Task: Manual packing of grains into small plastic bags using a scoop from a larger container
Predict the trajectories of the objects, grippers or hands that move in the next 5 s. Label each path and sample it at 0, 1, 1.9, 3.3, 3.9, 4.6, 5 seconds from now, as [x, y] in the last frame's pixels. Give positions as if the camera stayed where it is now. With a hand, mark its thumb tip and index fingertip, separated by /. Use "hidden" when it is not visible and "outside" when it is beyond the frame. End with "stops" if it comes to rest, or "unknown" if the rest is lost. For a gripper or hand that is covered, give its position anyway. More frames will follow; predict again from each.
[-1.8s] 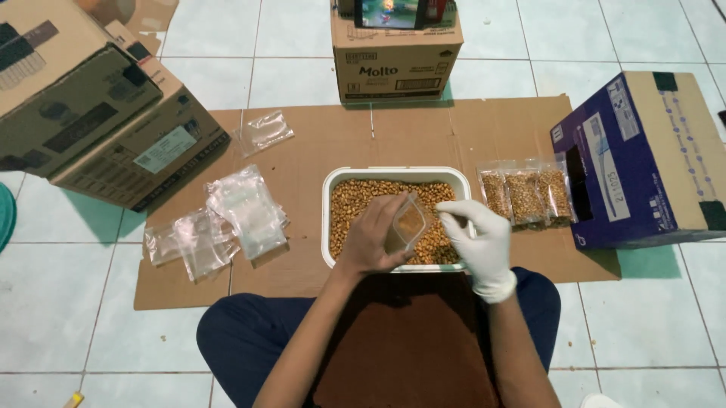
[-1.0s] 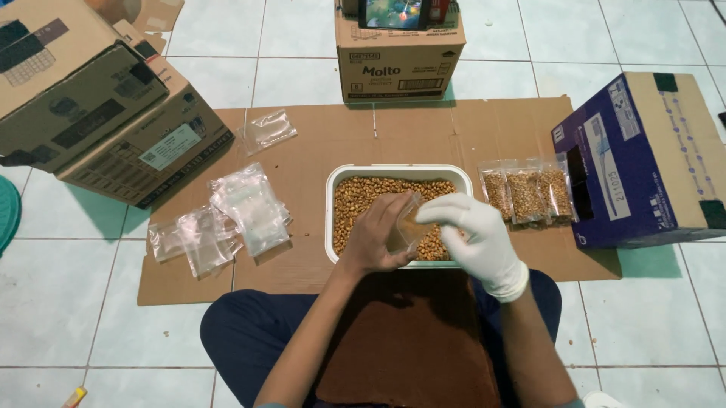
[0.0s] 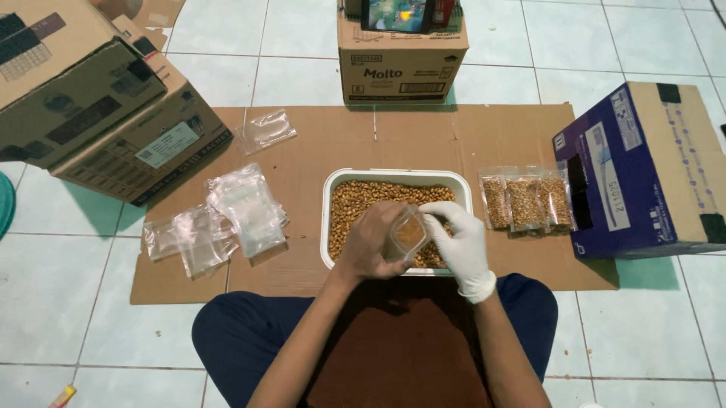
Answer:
small clear plastic bag of grains: [406, 235] [399, 222] [401, 219] [408, 228] [405, 233] [405, 239] [403, 239]
left hand: [417, 267]/[407, 207] [411, 250]/[399, 199] [416, 242]/[398, 192] [417, 256]/[404, 199] [414, 265]/[403, 201] stops
right hand: [424, 216]/[419, 209] [440, 223]/[431, 208] [405, 228]/[398, 222] [442, 220]/[433, 214] [400, 245]/[402, 232] [404, 236]/[403, 227] [421, 222]/[416, 215]

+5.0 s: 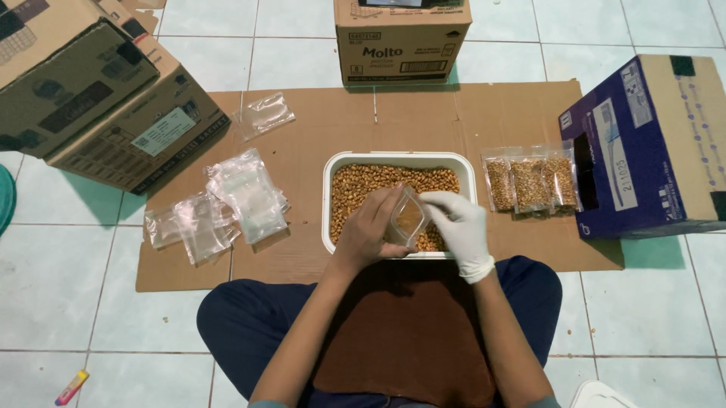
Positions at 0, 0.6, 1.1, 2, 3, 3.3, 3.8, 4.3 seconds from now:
right hand: [424, 204]/[419, 197] [421, 215]/[413, 214] [446, 205]/[432, 200] [401, 228]/[397, 220] [428, 210]/[432, 203] [418, 217]/[416, 216] [418, 215]/[415, 217] [454, 210]/[430, 200]

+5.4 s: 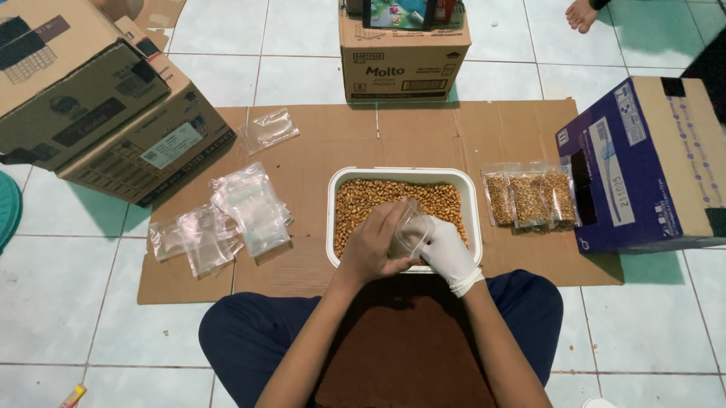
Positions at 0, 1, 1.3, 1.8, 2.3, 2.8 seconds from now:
small clear plastic bag of grains: [410, 231] [407, 231] [406, 233] [410, 231] [410, 234] [401, 209]
left hand: [419, 263]/[406, 203] [420, 264]/[405, 201] [420, 265]/[405, 203] [420, 264]/[405, 201] [420, 266]/[404, 201] [401, 228]/[399, 180]
right hand: [403, 238]/[402, 232] [429, 230]/[418, 230] [432, 228]/[412, 218] [455, 216]/[438, 203] [422, 222]/[416, 199] [403, 217]/[410, 174]

